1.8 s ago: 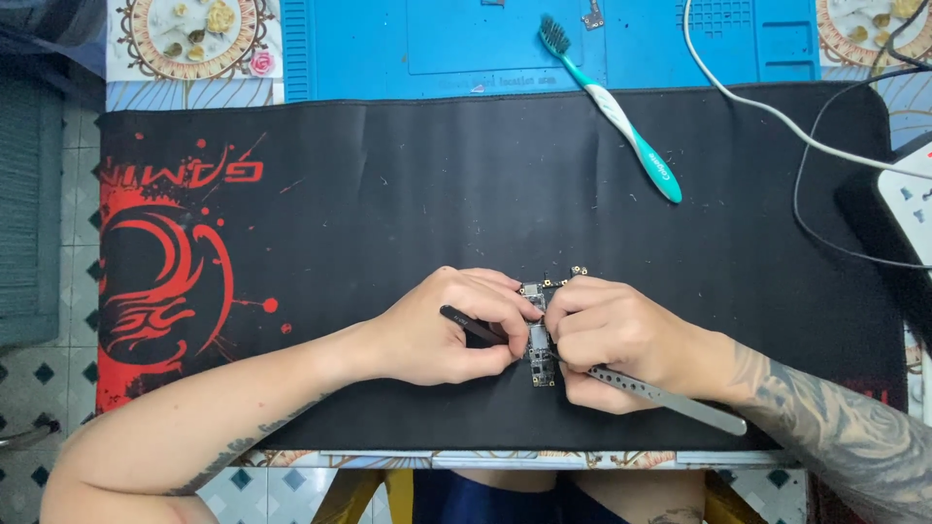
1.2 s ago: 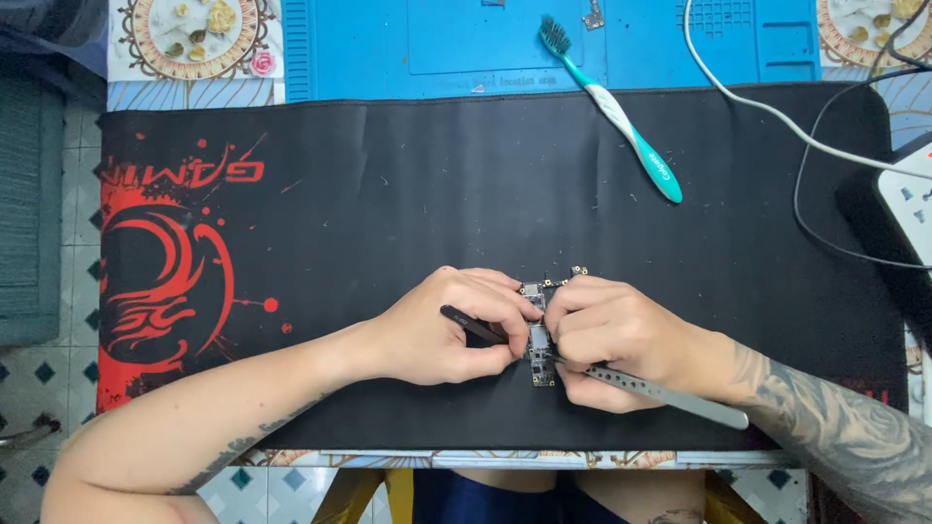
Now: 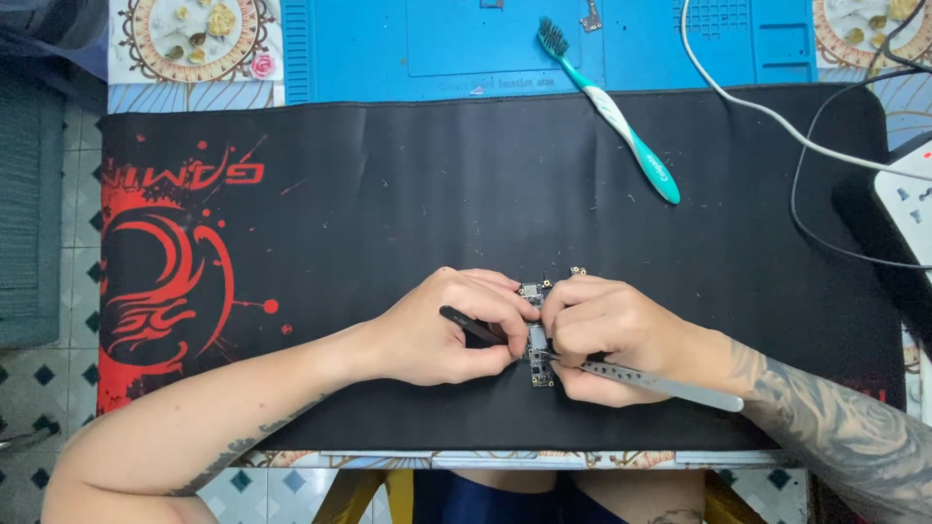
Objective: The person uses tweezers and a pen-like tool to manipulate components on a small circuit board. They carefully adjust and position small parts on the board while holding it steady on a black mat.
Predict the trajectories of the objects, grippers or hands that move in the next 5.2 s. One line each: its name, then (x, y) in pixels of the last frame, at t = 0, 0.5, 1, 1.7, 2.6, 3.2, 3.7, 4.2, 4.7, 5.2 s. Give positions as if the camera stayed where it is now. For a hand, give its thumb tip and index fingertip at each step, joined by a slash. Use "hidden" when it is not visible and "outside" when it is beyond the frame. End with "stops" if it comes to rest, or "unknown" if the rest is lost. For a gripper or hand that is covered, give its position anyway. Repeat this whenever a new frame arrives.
silver perforated tweezers: (647, 381) (646, 391) (647, 389) (646, 391) (645, 394) (648, 392) (635, 398) (638, 388) (644, 391) (640, 384)

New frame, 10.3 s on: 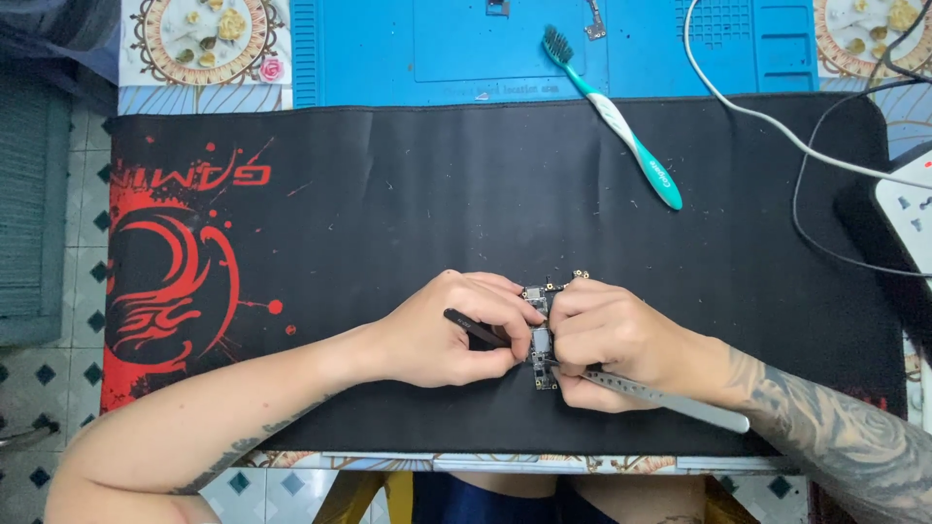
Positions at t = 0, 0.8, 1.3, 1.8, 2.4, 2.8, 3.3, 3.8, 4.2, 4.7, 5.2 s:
silver perforated tweezers: (654, 394) (648, 393) (649, 394) (647, 394) (641, 386) (643, 389) (647, 405) (655, 386) (670, 315) (558, 394) (584, 341)
black pen-like tool: (485, 333) (485, 334) (485, 334) (486, 334) (485, 333) (486, 334) (485, 334) (487, 339) (473, 376) (444, 312) (456, 313)
left hand: (519, 353)/(519, 362) (516, 353)/(516, 362) (518, 354)/(518, 363) (518, 354)/(518, 363) (520, 353)/(520, 362) (519, 354)/(519, 363) (518, 353)/(518, 362) (521, 355)/(521, 364) (531, 366)/(543, 384) (493, 284)/(505, 305) (514, 289)/(523, 309)
right hand: (553, 356)/(591, 381) (548, 357)/(588, 382) (551, 355)/(589, 381) (553, 356)/(590, 382) (548, 356)/(585, 381) (553, 356)/(585, 380) (552, 362)/(589, 383) (559, 371)/(592, 386) (567, 334)/(571, 331) (507, 378)/(549, 370) (551, 338)/(560, 344)

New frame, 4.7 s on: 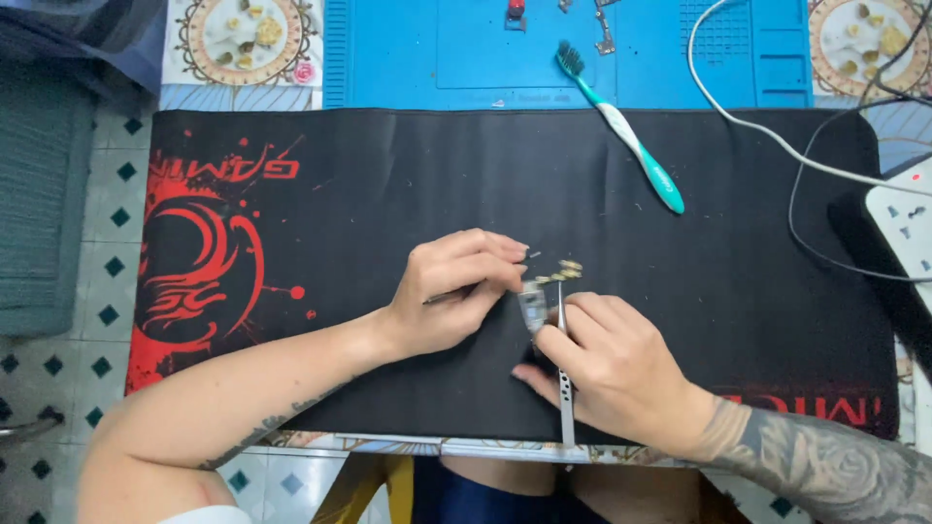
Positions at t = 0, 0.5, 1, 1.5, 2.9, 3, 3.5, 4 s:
silver perforated tweezers: (565, 376) (590, 327) (669, 284) (649, 298) stops
black pen-like tool: (462, 293) (473, 293) (492, 308) (489, 305) (493, 304) (493, 303) (487, 318) (484, 321)
left hand: (508, 268)/(518, 288) (527, 273)/(535, 291) (535, 298)/(550, 308) (540, 292)/(552, 294) (541, 302)/(558, 299) (548, 302)/(560, 301) (534, 306)/(555, 317) (527, 306)/(553, 326)
right hand: (517, 360)/(557, 352) (559, 323)/(568, 328) (628, 252)/(596, 274) (599, 274)/(579, 284) (585, 274)/(572, 271) stops

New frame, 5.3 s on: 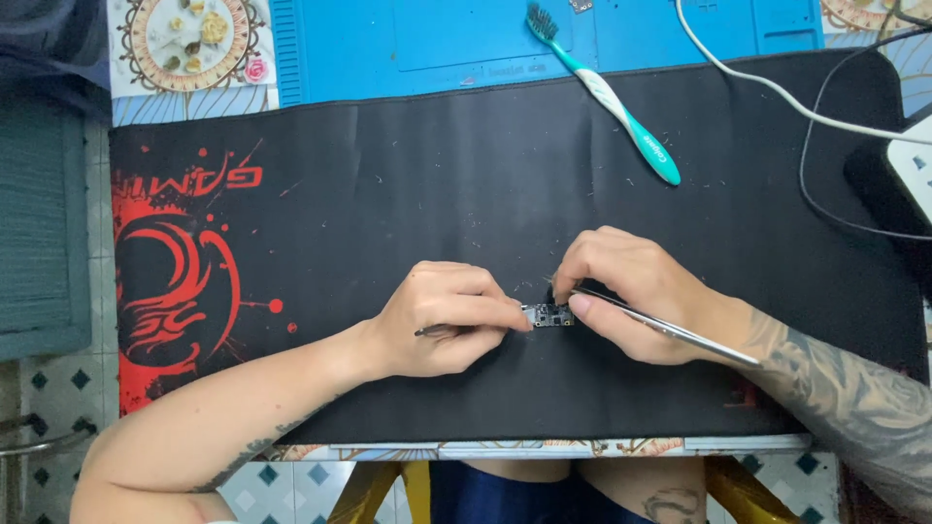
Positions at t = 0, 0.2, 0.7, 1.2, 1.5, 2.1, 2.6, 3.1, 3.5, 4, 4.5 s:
silver perforated tweezers: (652, 322) (632, 335) (612, 317) (650, 314) (649, 310) (648, 335) (633, 342) (633, 341) (632, 344) (630, 352) (642, 348)
black pen-like tool: (457, 329) (460, 329) (469, 365) (462, 340) (463, 336) (467, 331) stops
left hand: (507, 310)/(532, 329) (505, 312)/(534, 325) (520, 351)/(548, 368) (506, 321)/(535, 339) (515, 322)/(541, 335) (513, 326)/(534, 338) (509, 325)/(530, 341) stops
right hand: (571, 294)/(556, 298) (555, 313)/(548, 311) (553, 283)/(540, 287) (564, 297)/(563, 329) (550, 324)/(563, 325) (560, 332)/(574, 345) (552, 327)/(568, 344) (552, 322)/(567, 343) (551, 324)/(567, 344) (553, 322)/(569, 346) (554, 330)/(577, 352)

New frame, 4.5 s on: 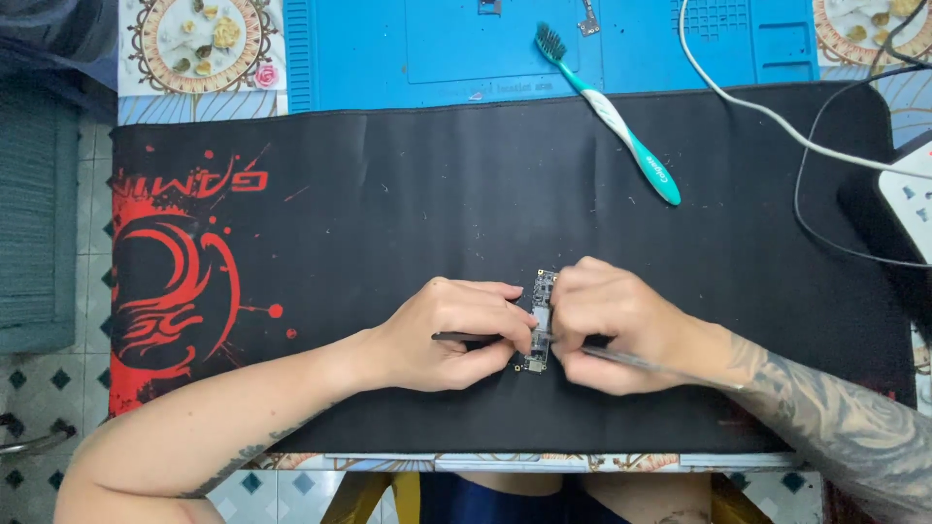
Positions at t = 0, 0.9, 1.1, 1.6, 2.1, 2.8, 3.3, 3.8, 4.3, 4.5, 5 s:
silver perforated tweezers: (644, 364) (650, 368) (648, 365) (650, 383) (646, 371) (649, 369) (649, 379) (649, 381) (649, 376) (646, 374) (649, 383)

